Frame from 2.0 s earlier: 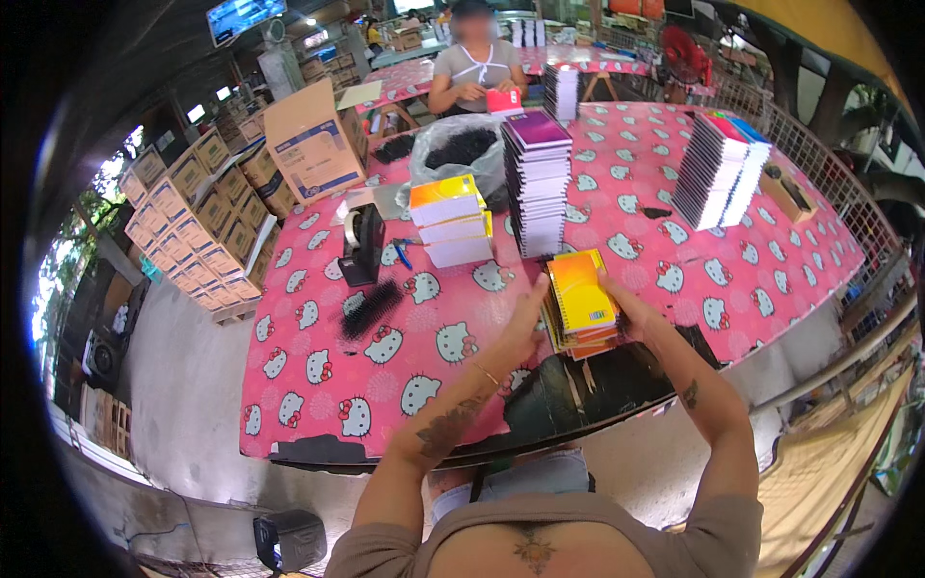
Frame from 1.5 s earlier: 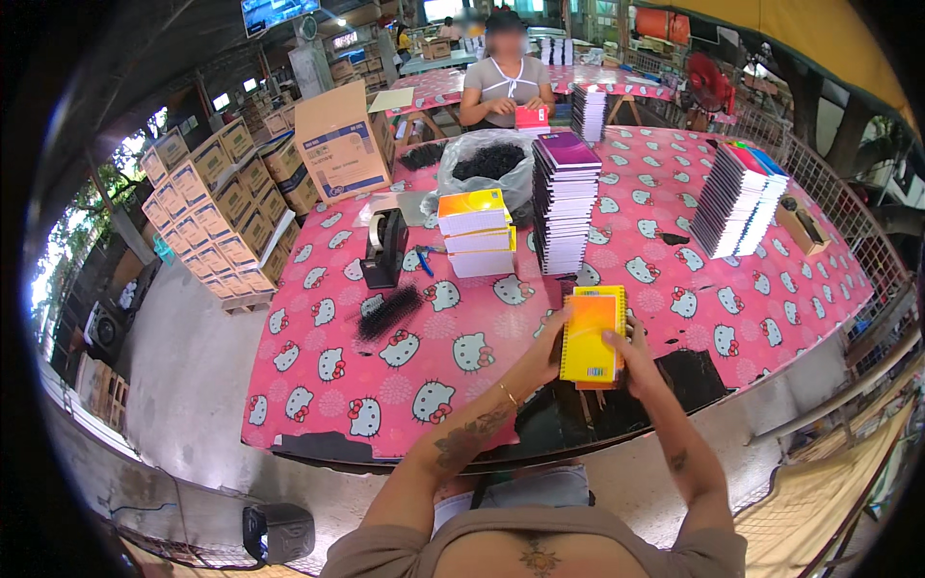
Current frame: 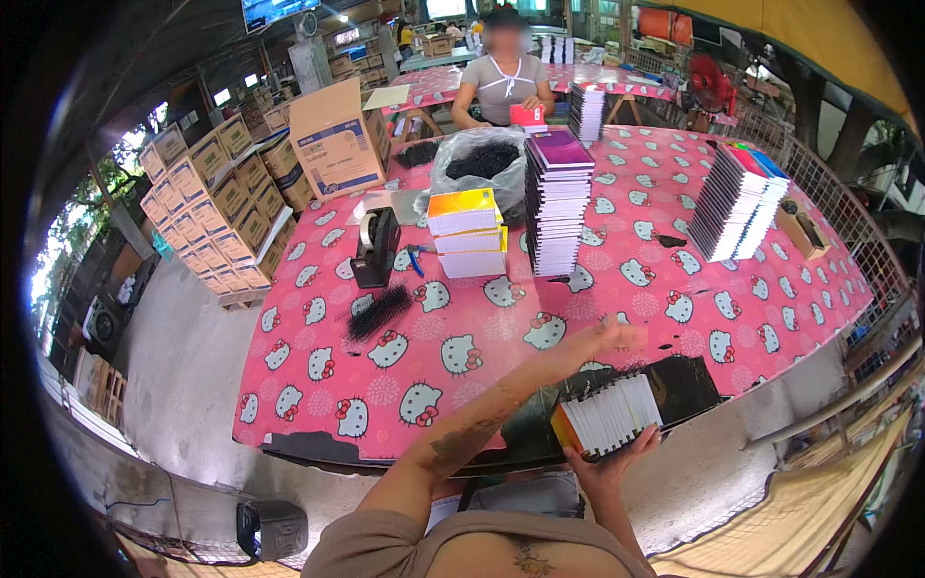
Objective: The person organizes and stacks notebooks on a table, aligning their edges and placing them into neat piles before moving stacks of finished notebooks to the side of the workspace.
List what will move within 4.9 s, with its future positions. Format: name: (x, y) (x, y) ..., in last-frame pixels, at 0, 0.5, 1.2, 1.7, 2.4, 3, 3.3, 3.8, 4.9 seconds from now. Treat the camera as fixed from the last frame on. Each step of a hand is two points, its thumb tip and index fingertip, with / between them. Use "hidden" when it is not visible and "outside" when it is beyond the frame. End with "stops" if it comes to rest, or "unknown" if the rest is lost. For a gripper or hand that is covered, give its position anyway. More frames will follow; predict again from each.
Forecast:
stack of yellow spiral-bound notebooks: (608, 415) (614, 410) (610, 412) (595, 322) (600, 316) (591, 317) stops
stack of unbound yellow notebooks: (468, 234) (468, 234) (468, 234) (468, 234) (468, 234) (476, 228) (460, 242) (451, 275) (465, 282)
left hand: (624, 332)/(645, 339) (634, 464)/(664, 411) (611, 359)/(636, 358) (579, 308)/(583, 309) (574, 286)/(575, 297) (432, 230)/(453, 233) (419, 249)/(436, 246) (397, 291)/(419, 282) (462, 283)/(462, 264)
right hand: (566, 451)/(653, 427) (559, 451)/(638, 429) (584, 446)/(662, 409) (606, 297)/(592, 304) (615, 280)/(600, 291) (498, 267)/(507, 250) (484, 280)/(484, 261) (482, 306)/(487, 285) (510, 266)/(514, 246)

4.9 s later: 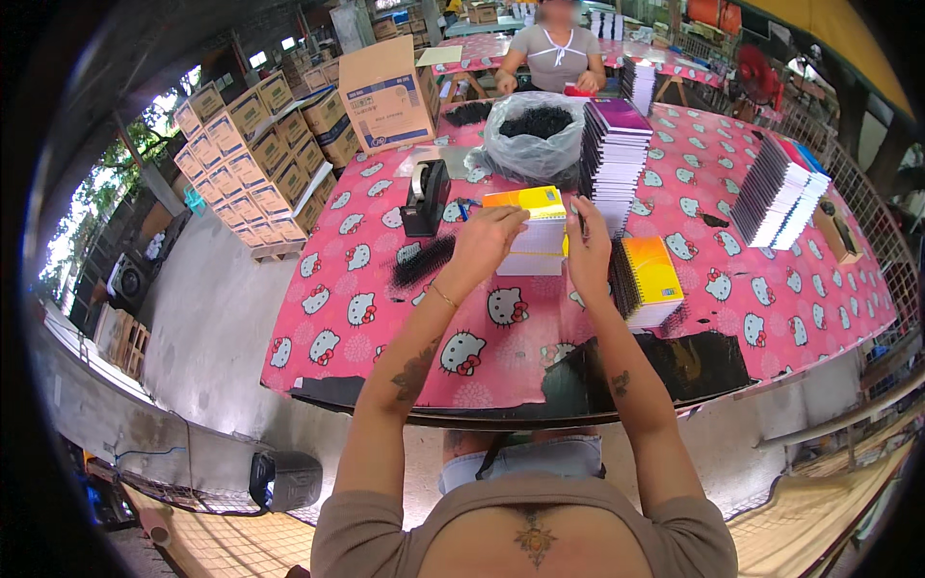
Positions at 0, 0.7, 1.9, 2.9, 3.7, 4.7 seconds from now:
yellow notebook: (523, 204) (542, 340) (530, 356) (533, 356) (530, 365) (520, 356)
black spiral coil: hidden hidden (450, 345) (485, 342) (498, 345) (515, 338)
left hand: (522, 234)/(524, 216) (509, 317)/(495, 294) (491, 350)/(489, 339) (504, 349)/(505, 337) (517, 354)/(499, 304) (554, 390)/(546, 342)
right hand: (571, 222)/(575, 204) (550, 347)/(549, 334) (545, 360)/(537, 348) (545, 361)/(538, 349) (532, 365)/(525, 352) (537, 360)/(530, 351)

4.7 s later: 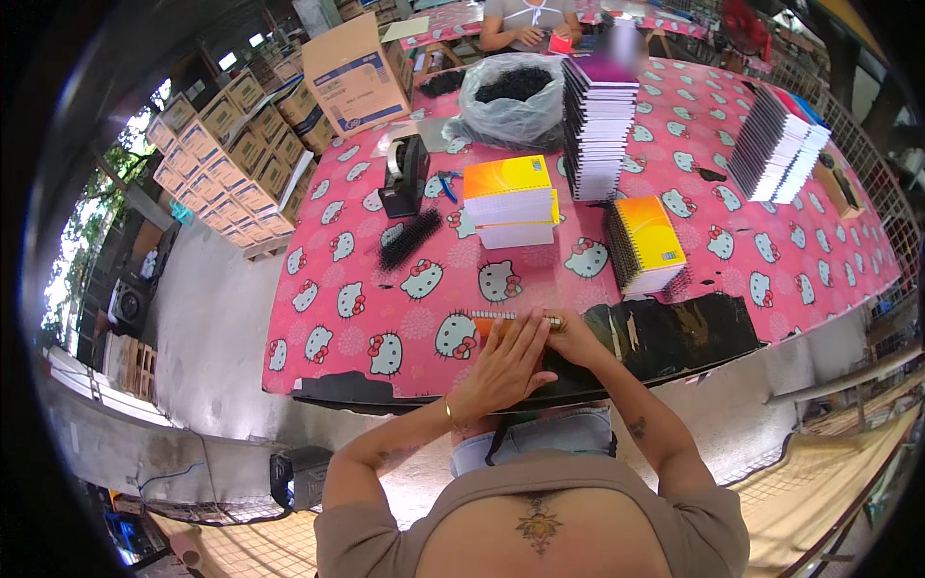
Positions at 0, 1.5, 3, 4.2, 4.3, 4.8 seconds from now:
yellow notebook: (516, 332) (649, 230) stops
yellow notebook: (506, 176) (506, 176) (546, 317) (537, 325) (544, 322) (549, 315)
black spiral coil: hidden hidden hidden (470, 311) (483, 310) (508, 287)
left hand: (555, 367)/(542, 316) (585, 231)/(589, 215) (427, 239)/(422, 229) (491, 322)/(488, 306) (506, 328)/(504, 302) (531, 350)/(513, 303)
right hand: (535, 334)/(527, 325) (668, 219)/(667, 193) (556, 322)/(553, 311) (549, 328)/(542, 314) (554, 330)/(547, 316) (554, 325)/(549, 308)

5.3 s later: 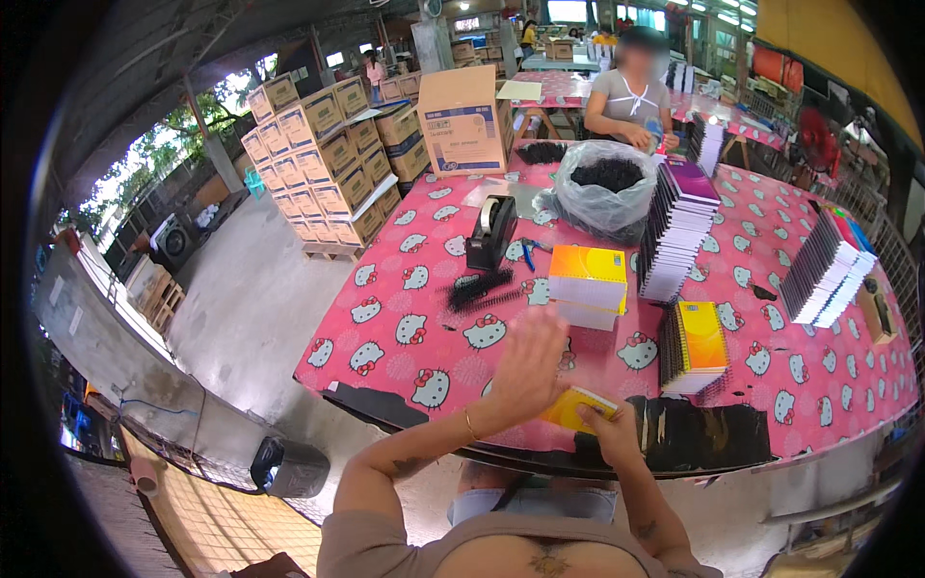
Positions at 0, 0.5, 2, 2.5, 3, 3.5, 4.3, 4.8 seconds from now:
yellow notebook: (581, 409) (590, 409) (593, 409) (591, 408) (588, 408) (581, 409) (702, 335) (701, 335)
left hand: (574, 379)/(557, 321) (598, 414)/(594, 356) (597, 413)/(599, 399) (600, 411)/(602, 397) (594, 416)/(595, 403) (589, 420)/(595, 404) (675, 352)/(687, 345) (596, 282)/(602, 265)
right hand: (581, 410)/(578, 397) (584, 410)/(579, 399) (609, 416)/(610, 400) (613, 414)/(612, 403) (611, 413)/(609, 409) (600, 414)/(609, 409) (698, 374)/(726, 345) (744, 378)/(763, 358)

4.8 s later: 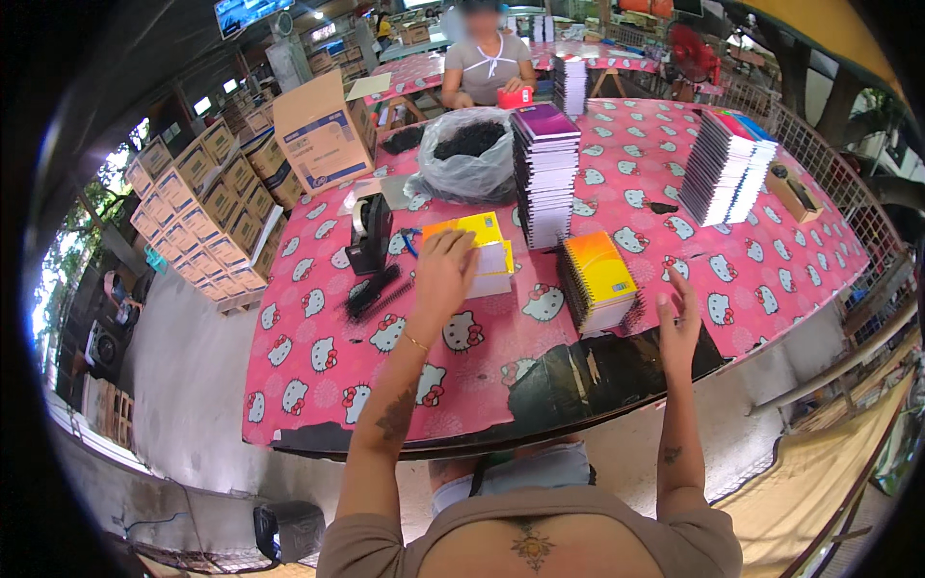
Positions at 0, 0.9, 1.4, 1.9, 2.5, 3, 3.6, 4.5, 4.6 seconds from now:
yellow notebook: (462, 233) (521, 363) (512, 366) (503, 371) (504, 372) (514, 367) (517, 366) (504, 373) (501, 373)
black spiral coil: hidden hidden (397, 331) (433, 374) (436, 375) (444, 335) (456, 360) hidden hidden
left hand: (474, 251)/(474, 232) (425, 301)/(411, 283) (426, 325)/(420, 316) (453, 377)/(450, 365) (455, 373)/(450, 359) (499, 399)/(472, 358) (518, 410)/(493, 360) (521, 381)/(497, 334) (525, 394)/(503, 346)
right hand: (659, 296)/(674, 271) (532, 367)/(532, 359) (526, 369)/(521, 356) (516, 375)/(512, 363) (517, 376)/(512, 364) (520, 374)/(517, 361) (521, 365)/(518, 352) (503, 370)/(496, 359) (506, 376)/(498, 364)

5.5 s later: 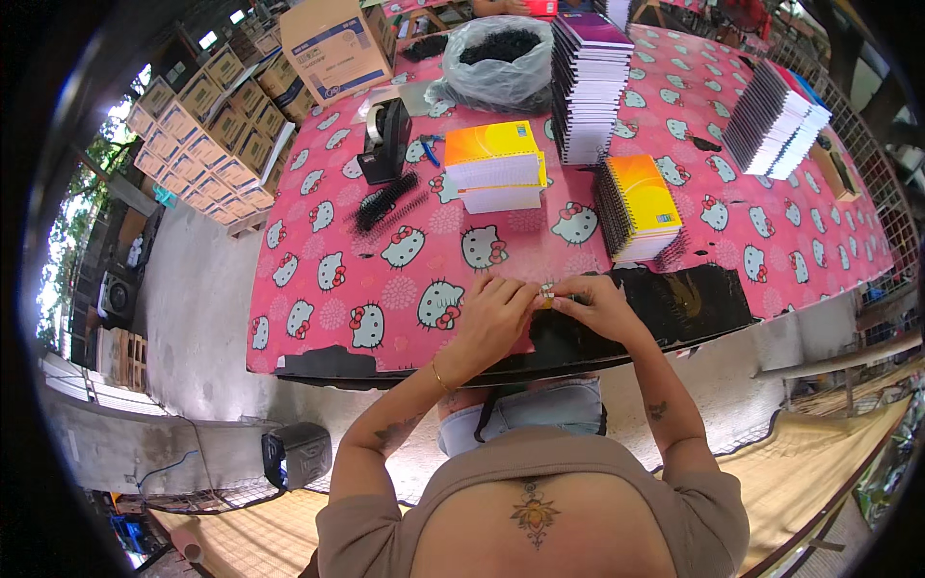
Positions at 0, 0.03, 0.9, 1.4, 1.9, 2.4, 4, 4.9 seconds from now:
yellow notebook: (528, 302) (527, 302) (561, 265) (642, 191) stops
yellow notebook: (490, 142) (490, 142) (490, 142) (490, 142) (490, 142) (533, 294) (531, 297) (522, 291)
left hand: (537, 304)/(535, 289) (537, 304)/(536, 289) (566, 277)/(570, 250) (493, 168)/(491, 151) (474, 175)/(484, 150) (519, 305)/(493, 268) (370, 149)/(370, 140) (466, 294)/(466, 283)
right hand: (555, 305)/(550, 292) (555, 306)/(550, 292) (580, 268)/(591, 226) (652, 184)/(662, 164) (586, 252)/(588, 209) (540, 295)/(550, 279) (541, 301)/(547, 289) (535, 298)/(526, 284)

